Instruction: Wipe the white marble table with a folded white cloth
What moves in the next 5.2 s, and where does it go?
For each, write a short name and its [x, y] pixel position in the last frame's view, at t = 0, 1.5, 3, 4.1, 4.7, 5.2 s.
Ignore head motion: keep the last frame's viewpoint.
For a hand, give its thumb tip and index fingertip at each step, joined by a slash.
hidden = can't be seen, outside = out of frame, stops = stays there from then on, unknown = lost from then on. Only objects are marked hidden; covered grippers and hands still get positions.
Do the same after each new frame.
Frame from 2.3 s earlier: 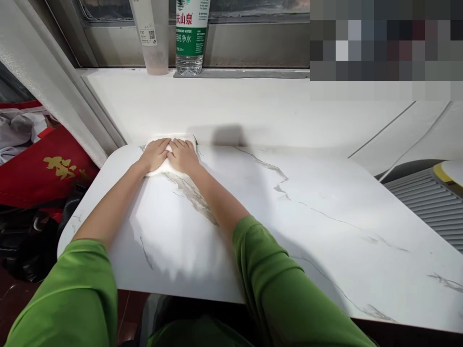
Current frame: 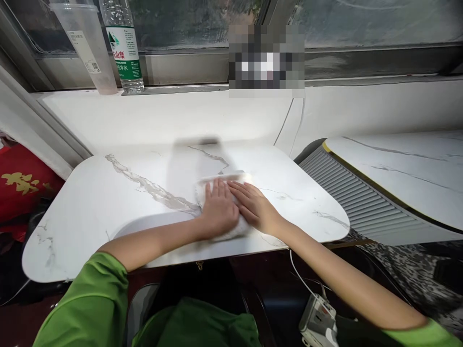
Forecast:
folded white cloth: [226, 206] [237, 160] [201, 155] [169, 195] [165, 158] [159, 190]
left hand: [235, 202]/[226, 184] [240, 155]/[236, 147] [200, 147]/[202, 142] [168, 189]/[170, 178] [162, 152]/[166, 146] [155, 184]/[161, 173]
right hand: [237, 201]/[225, 186] [244, 156]/[238, 148] [204, 149]/[201, 143] [172, 194]/[171, 178] [167, 154]/[165, 146] [160, 187]/[160, 173]

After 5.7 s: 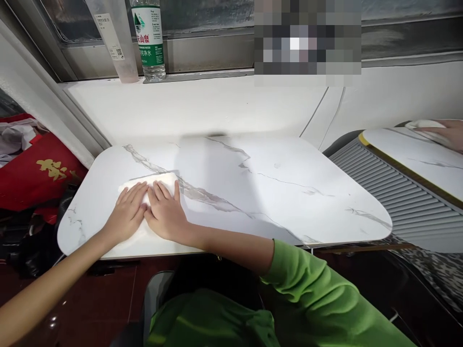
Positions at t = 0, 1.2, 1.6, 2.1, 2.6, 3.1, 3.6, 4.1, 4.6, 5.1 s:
folded white cloth: [145, 211] [161, 174] [197, 213] [200, 156] [206, 157] [274, 209] [259, 161] [252, 144] [243, 187] [223, 177]
left hand: [143, 203]/[150, 187] [157, 171]/[160, 160] [198, 202]/[199, 186] [200, 151]/[200, 142] [207, 153]/[207, 144] [282, 205]/[275, 186] [264, 156]/[260, 146] [253, 137]/[253, 131] [244, 181]/[243, 167] [220, 170]/[223, 160]
right hand: [146, 208]/[147, 189] [161, 173]/[160, 160] [203, 207]/[197, 188] [204, 153]/[199, 144] [213, 156]/[208, 145] [285, 210]/[275, 185] [268, 160]/[258, 148] [258, 141]/[253, 132] [248, 185]/[244, 170] [225, 172]/[220, 166]

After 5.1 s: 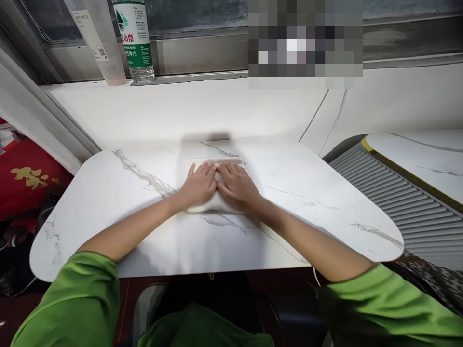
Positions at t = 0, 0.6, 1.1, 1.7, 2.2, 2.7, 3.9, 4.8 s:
folded white cloth: [216, 186] [209, 157] [166, 211] [149, 162] [156, 164] [212, 188] [233, 175] [232, 172]
left hand: [213, 179]/[217, 168] [206, 156]/[209, 146] [161, 210]/[169, 191] [146, 160]/[151, 152] [154, 162]/[158, 153] [208, 183]/[209, 170] [228, 169]/[229, 159] [229, 168]/[229, 157]
right hand: [218, 181]/[214, 174] [211, 153]/[208, 146] [166, 209]/[166, 188] [152, 157]/[149, 154] [160, 160]/[154, 154] [216, 171]/[210, 172] [264, 63]/[243, 65] unknown

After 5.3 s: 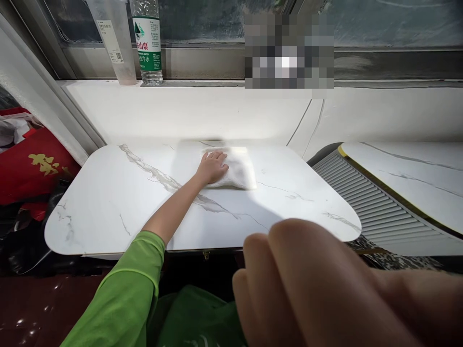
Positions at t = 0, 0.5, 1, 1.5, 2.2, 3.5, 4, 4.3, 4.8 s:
folded white cloth: [228, 169] [230, 173] [261, 188] [255, 154] [231, 196] [206, 194] [198, 153] [194, 177] [157, 193]
left hand: [224, 164]/[225, 155] [232, 171]/[230, 160] [268, 186]/[267, 173] [259, 150]/[259, 142] [234, 190]/[236, 177] [206, 188]/[209, 175] [195, 148]/[199, 142] [193, 172]/[197, 161] [155, 189]/[160, 176]

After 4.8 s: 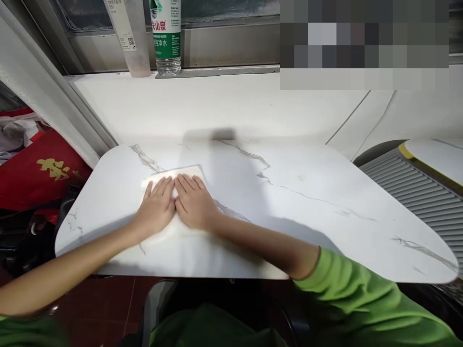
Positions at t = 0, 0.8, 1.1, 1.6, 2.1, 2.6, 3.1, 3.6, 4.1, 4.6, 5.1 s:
folded white cloth: [173, 202] [163, 183] [121, 223] [147, 158] [152, 170] [175, 221] [192, 158] [219, 223] [223, 189] [220, 152] [254, 205]
left hand: [171, 199]/[175, 182] [159, 180]/[166, 168] [119, 220]/[127, 198] [142, 154]/[148, 146] [148, 168]/[153, 158] [174, 215]/[177, 195] [190, 153]/[194, 145] [222, 218]/[224, 196] [223, 185]/[227, 170] [219, 149]/[223, 141] [259, 203]/[256, 183]
right hand: [177, 197]/[174, 180] [165, 180]/[165, 166] [121, 220]/[124, 197] [145, 154]/[146, 144] [152, 168]/[153, 157] [179, 216]/[175, 193] [198, 152]/[193, 144] [227, 217]/[219, 196] [230, 182]/[223, 168] [226, 148]/[220, 139] [267, 200]/[253, 183]

